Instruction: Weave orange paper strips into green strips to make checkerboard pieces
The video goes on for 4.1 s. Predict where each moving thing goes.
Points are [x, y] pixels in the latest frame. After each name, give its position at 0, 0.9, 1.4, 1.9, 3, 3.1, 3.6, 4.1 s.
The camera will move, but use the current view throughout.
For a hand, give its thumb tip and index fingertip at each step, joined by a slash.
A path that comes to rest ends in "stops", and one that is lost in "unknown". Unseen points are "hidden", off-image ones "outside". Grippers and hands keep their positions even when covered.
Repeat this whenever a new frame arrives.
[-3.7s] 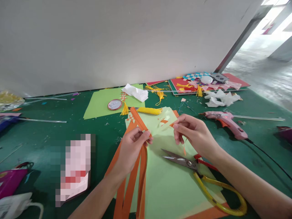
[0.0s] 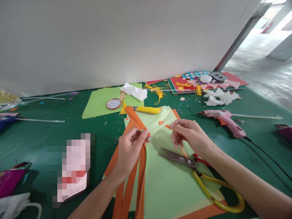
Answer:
orange and green woven paper piece: [148, 126] [153, 130] [144, 124] [150, 128] [153, 130] stops
short orange paper strip: [178, 136] [163, 134] [159, 130] [159, 134] [156, 139] [156, 139] [159, 138] [158, 137]
left hand: [148, 131]/[148, 137] [154, 134]/[152, 142] [144, 127]/[143, 135] [150, 130]/[151, 136] [152, 131]/[154, 141] stops
right hand: [169, 126]/[172, 132] [163, 135]/[161, 133] [167, 128]/[165, 131] [160, 138]/[163, 148] [158, 139]/[161, 148] [157, 140]/[160, 149] [159, 142]/[158, 147] [159, 141]/[159, 146]

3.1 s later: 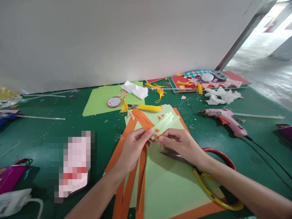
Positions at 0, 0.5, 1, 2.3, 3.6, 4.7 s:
orange and green woven paper piece: [154, 128] [154, 129] [154, 129] [155, 130] [160, 133] [156, 133]
short orange paper strip: [157, 137] [159, 136] [159, 135] [155, 128] [156, 128] [162, 148]
left hand: [154, 129]/[155, 139] [151, 128]/[154, 137] [152, 129]/[154, 137] [156, 131]/[155, 140] [161, 137]/[148, 141] [151, 132]/[151, 135]
right hand: [158, 137]/[161, 147] [160, 140]/[159, 145] [160, 138]/[159, 144] [160, 140]/[162, 146] [161, 141]/[161, 141] [160, 144]/[163, 150]

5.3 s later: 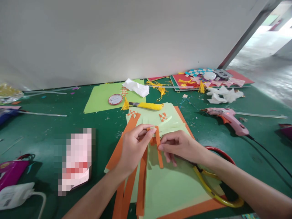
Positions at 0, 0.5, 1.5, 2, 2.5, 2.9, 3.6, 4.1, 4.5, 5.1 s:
orange and green woven paper piece: [156, 131] [160, 136] [160, 135] [160, 135] [160, 135] [161, 135] [161, 135] [161, 131] [159, 131] [155, 129]
short orange paper strip: [159, 148] [167, 132] [169, 124] [170, 123] [170, 123] [170, 124] [170, 126] [168, 132] [167, 139] [163, 141]
left hand: [155, 130]/[155, 129] [159, 133]/[160, 135] [157, 130]/[157, 128] [158, 132]/[159, 130] [158, 132]/[159, 131] [158, 132]/[159, 131] [159, 132]/[160, 131] [156, 132]/[158, 129] [153, 129]/[155, 125] [150, 125]/[151, 121]
right hand: [158, 150]/[164, 155] [168, 134]/[169, 136] [174, 125]/[172, 127] [173, 125]/[171, 126] [172, 125]/[171, 127] [173, 125]/[171, 128] [172, 128]/[171, 129] [168, 131]/[169, 134] [167, 136]/[169, 139] [161, 139]/[164, 144]

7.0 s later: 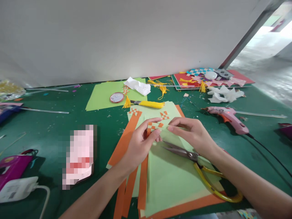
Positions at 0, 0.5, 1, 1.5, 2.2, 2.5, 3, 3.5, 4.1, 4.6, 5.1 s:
orange and green woven paper piece: [157, 128] [159, 130] [161, 133] [160, 135] [160, 134] [160, 134] [161, 131] [162, 131] [161, 128] [164, 128] [163, 127]
left hand: [162, 128]/[161, 121] [166, 132]/[169, 122] [160, 128]/[162, 139] [162, 128]/[164, 142] [160, 127]/[160, 143] [161, 128]/[161, 143] [165, 133]/[156, 146] [163, 132]/[157, 146] [164, 130]/[157, 140] [168, 134]/[161, 140] [167, 134]/[160, 140]
right hand: [168, 127]/[170, 133] [168, 130]/[169, 133] [167, 130]/[167, 135] [168, 129]/[167, 133] [167, 133]/[162, 127] [168, 133]/[160, 129] [168, 132]/[167, 136] [167, 132]/[164, 133] [165, 135]/[178, 142] [168, 134]/[182, 138] [168, 134]/[178, 140]

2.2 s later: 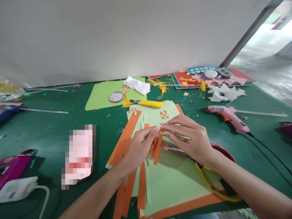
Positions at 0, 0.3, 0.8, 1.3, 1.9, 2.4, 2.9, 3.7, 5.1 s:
orange and green woven paper piece: [159, 134] [159, 134] [161, 131] [161, 131] [161, 128] [163, 127] [163, 126] [163, 126] [175, 154]
scissors with red and yellow handles: [196, 161] [196, 161] [196, 161] [196, 161] [196, 161] [196, 161] [196, 161] [196, 161] [218, 147]
left hand: [159, 127]/[160, 142] [160, 127]/[160, 142] [164, 132]/[156, 145] [162, 132]/[157, 146] [163, 129]/[156, 139] [168, 134]/[160, 140] [167, 133]/[159, 140] [160, 128]/[159, 139] [171, 156]/[167, 142]
right hand: [166, 133]/[161, 127] [167, 132]/[160, 129] [167, 131]/[166, 135] [167, 132]/[163, 133] [164, 135]/[178, 142] [167, 133]/[182, 138] [168, 133]/[177, 139] [173, 129]/[172, 133] [201, 137]/[197, 131]

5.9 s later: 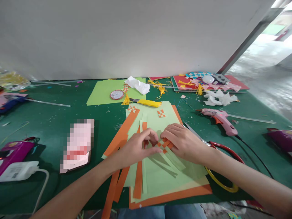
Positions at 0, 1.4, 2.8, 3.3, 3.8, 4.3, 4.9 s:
orange and green woven paper piece: [164, 147] [155, 144] [158, 147] stops
left hand: [163, 151]/[157, 143] [153, 147]/[147, 140] [151, 154]/[154, 156] [152, 155]/[152, 159] [153, 155]/[153, 158] [153, 159]/[153, 162] [152, 162]/[156, 162]
right hand: [165, 140]/[163, 142] [163, 139]/[163, 140] [163, 145]/[160, 145] [163, 144]/[161, 144] [162, 152]/[160, 155] [162, 156]/[164, 162] [163, 157]/[161, 161]

